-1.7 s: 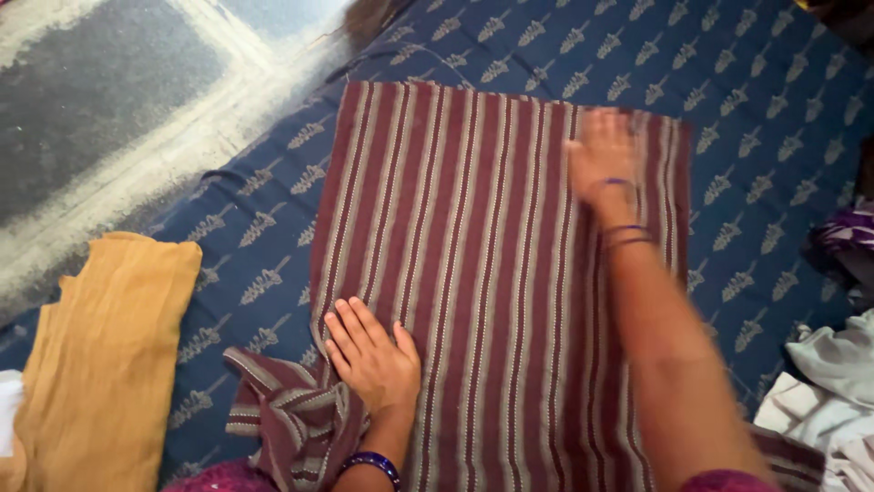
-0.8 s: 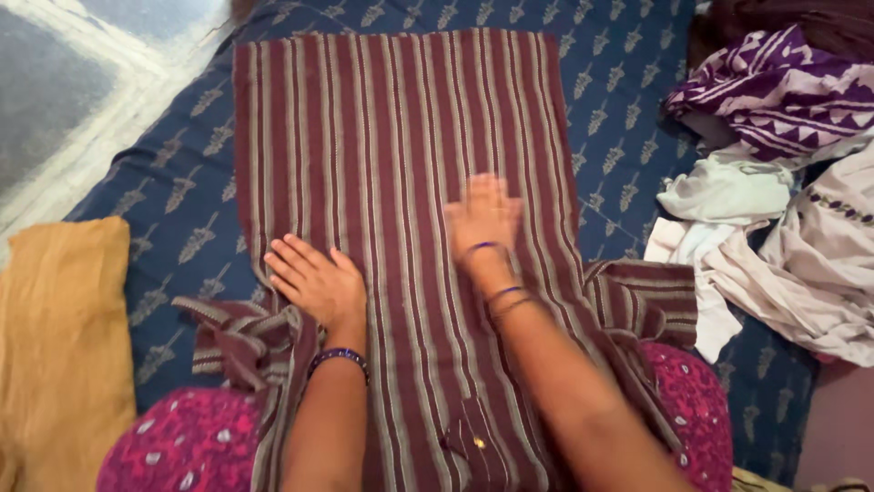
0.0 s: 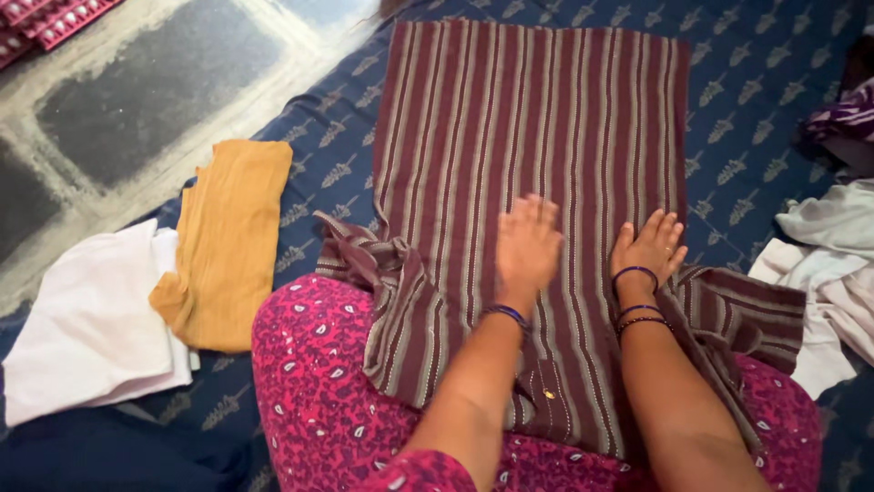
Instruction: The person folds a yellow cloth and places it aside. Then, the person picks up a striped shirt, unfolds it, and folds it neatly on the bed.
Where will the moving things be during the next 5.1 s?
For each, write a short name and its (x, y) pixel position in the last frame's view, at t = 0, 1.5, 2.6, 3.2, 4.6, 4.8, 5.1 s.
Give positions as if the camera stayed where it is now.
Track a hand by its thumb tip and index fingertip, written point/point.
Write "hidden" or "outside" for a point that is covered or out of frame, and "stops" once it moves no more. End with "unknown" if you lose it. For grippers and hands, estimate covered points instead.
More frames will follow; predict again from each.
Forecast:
left hand: (552, 229)/(540, 196) (401, 166)/(371, 149) (399, 169)/(370, 148) (406, 168)/(377, 146) (516, 230)/(512, 192) (531, 396)/(559, 332) (580, 478)/(616, 389)
right hand: (628, 225)/(662, 210) (421, 142)/(438, 105) (457, 68)/(479, 36) (438, 61)/(461, 34) (744, 273)/(732, 273) (725, 284)/(708, 296) (726, 310)/(706, 328)

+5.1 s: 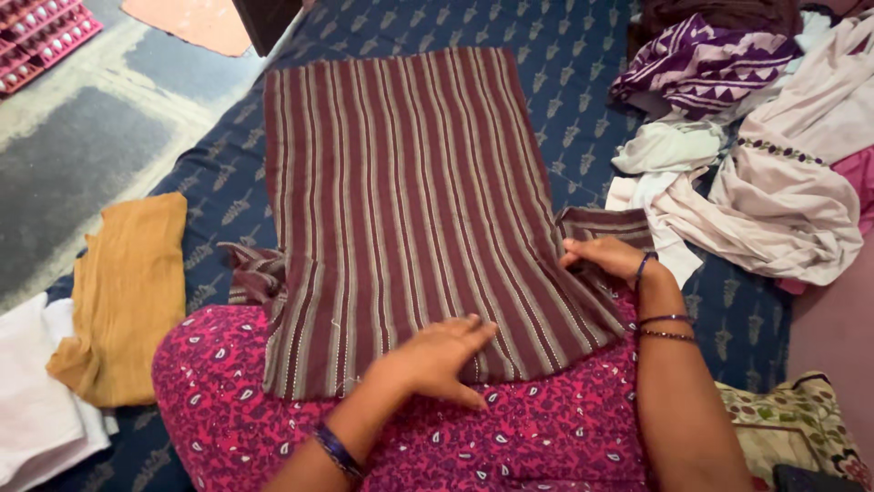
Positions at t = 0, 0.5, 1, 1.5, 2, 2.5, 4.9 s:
maroon striped shirt: (417, 221) (404, 205) (377, 182) (377, 182) (356, 182) (357, 184) outside
left hand: (476, 406)/(492, 326) (410, 255)/(411, 257) (370, 229)/(365, 212) (417, 260)/(388, 220) (230, 210)/(264, 192) (194, 218)/(244, 177) unknown
right hand: (569, 246)/(567, 268) (592, 238)/(581, 240) (539, 268)/(538, 262) (459, 225)/(459, 215) (405, 279)/(406, 263) (403, 277)/(400, 275) unknown

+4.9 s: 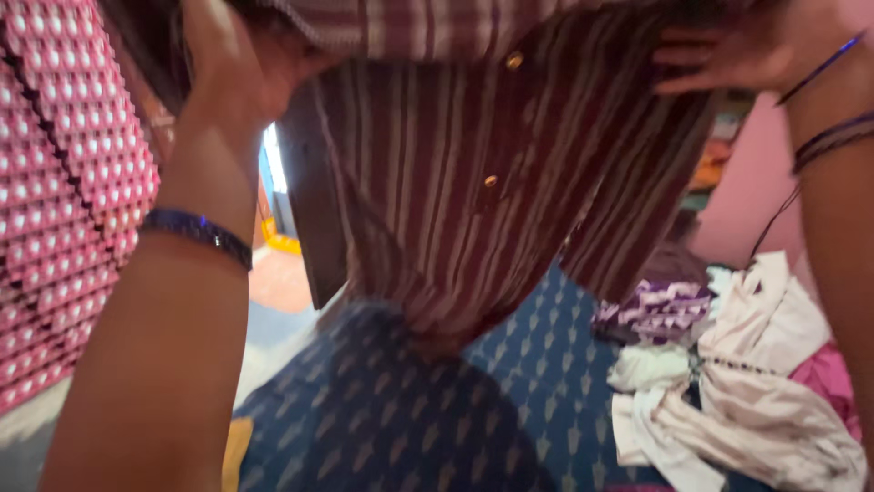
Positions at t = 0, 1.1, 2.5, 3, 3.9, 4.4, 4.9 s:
maroon striped shirt: (471, 150) (479, 316) (453, 404) stops
left hand: outside (270, 375)/(303, 342) (397, 490)/(381, 464) outside outside/(392, 449) outside/(382, 443) outside/(387, 443)
right hand: outside (677, 351)/(678, 328) (550, 429)/(545, 417) outside/(532, 473) (495, 439)/(521, 419) (463, 452)/(467, 424) (409, 465)/(400, 435)

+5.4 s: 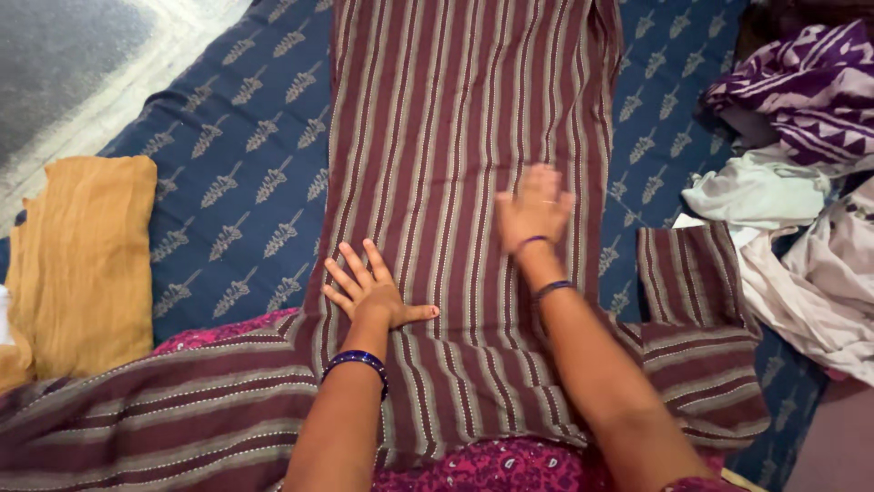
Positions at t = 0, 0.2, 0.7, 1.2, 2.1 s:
right hand: (500, 190)/(534, 159) (384, 262)/(380, 215) (530, 161)/(567, 135) (403, 184)/(396, 150) (386, 125)/(402, 81)

